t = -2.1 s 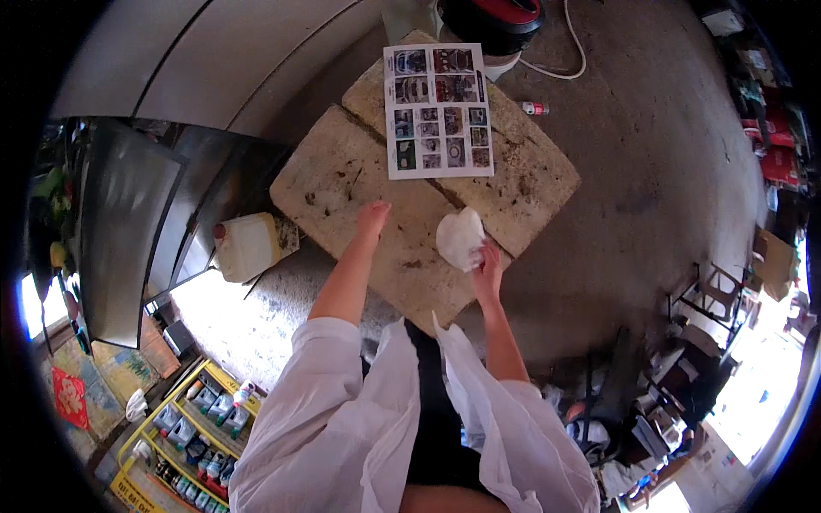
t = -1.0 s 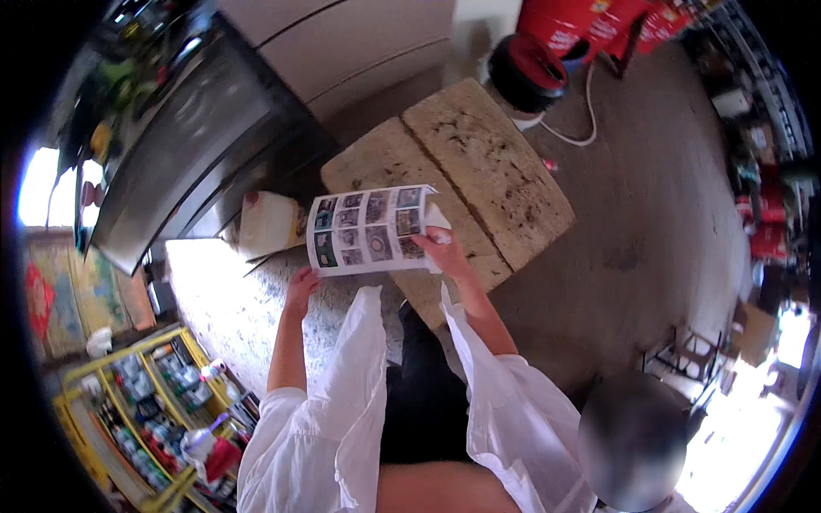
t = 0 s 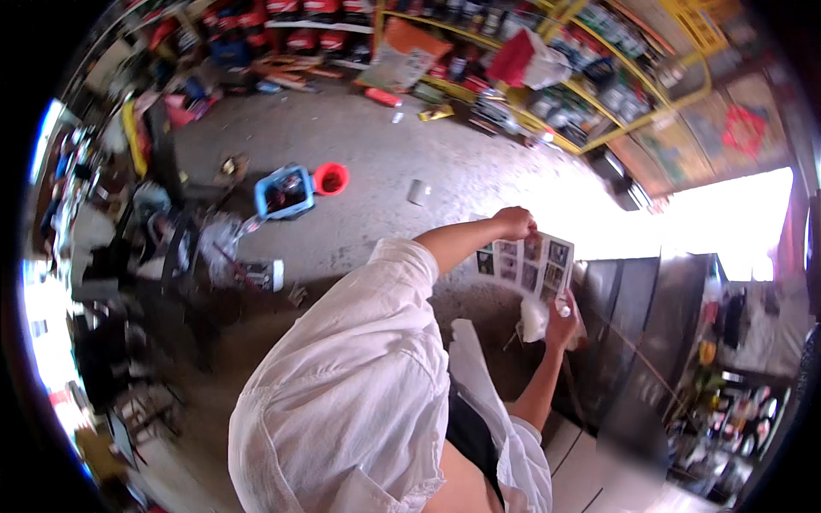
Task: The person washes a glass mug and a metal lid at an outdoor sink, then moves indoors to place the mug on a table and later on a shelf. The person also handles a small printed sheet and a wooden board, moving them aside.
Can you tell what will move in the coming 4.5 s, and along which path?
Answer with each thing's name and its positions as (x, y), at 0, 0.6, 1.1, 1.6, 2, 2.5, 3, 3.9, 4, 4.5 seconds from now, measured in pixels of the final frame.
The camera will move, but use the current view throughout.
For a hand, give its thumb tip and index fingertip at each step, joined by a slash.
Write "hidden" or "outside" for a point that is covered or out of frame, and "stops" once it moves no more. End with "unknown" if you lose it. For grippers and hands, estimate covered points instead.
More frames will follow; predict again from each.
printed sheet with photos: (526, 263) (490, 200) (428, 155) (293, 266) (271, 292) (292, 248) stops
white wiping cloth: (534, 318) (503, 239) (444, 189) (426, 204) (436, 234) (449, 246) (417, 199) (519, 258) (512, 281) (465, 293)
left hand: (534, 240)/(530, 234) (482, 190)/(479, 189) (392, 155)/(392, 158) (298, 293)/(301, 294) (287, 312)/(294, 312) (294, 317)/(299, 320) (293, 191)/(303, 199) (509, 250)/(505, 262) (507, 271)/(505, 279) (470, 287)/(468, 292)
right hand: (552, 299)/(568, 288) (525, 215)/(525, 209) (455, 162)/(455, 156) (432, 191)/(434, 183) (445, 227)/(447, 219) (463, 222)/(465, 226) (453, 196)/(443, 193) (496, 279)/(508, 276) (489, 331)/(496, 331) (410, 457)/(404, 458)

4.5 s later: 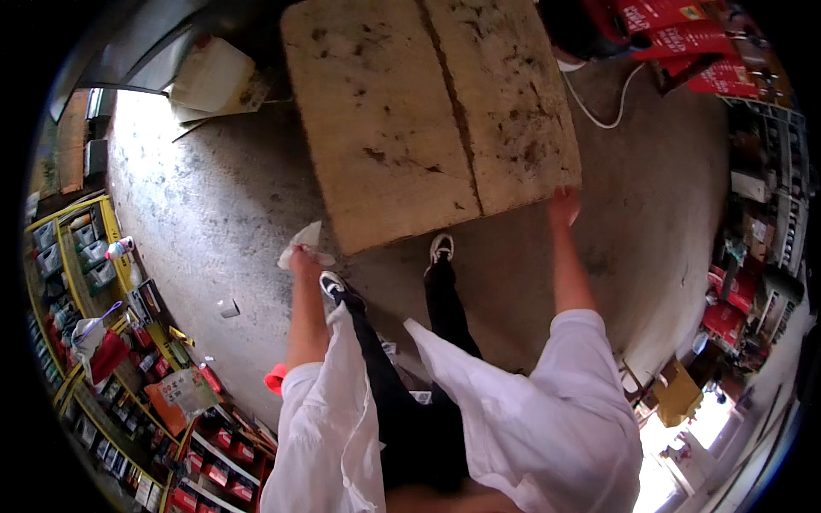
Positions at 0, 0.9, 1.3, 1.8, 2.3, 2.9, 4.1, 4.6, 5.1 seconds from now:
white wiping cloth: (303, 242) (205, 235) (219, 255) (237, 278) (269, 272) (236, 295) (321, 295) (329, 268) (341, 278)
wooden folding table: (436, 113) (441, 146) (408, 187) (355, 216) (373, 208) (474, 148) (477, 120) (434, 94) (416, 61)
left hand: (293, 241)/(299, 242) (210, 242)/(213, 257) (225, 289)/(230, 295) (245, 280)/(255, 280) (278, 284)/(288, 290) (236, 317)/(240, 310) (313, 319)/(321, 323) (327, 290)/(337, 293) (339, 305)/(350, 306)
right hand: (559, 183)/(563, 184) (617, 177)/(614, 171) (577, 198)/(574, 201) (489, 197)/(480, 207) (414, 117)/(419, 117) (473, 108)/(491, 114) (514, 158)/(530, 171) (485, 118)/(503, 126) (447, 58)/(469, 56)

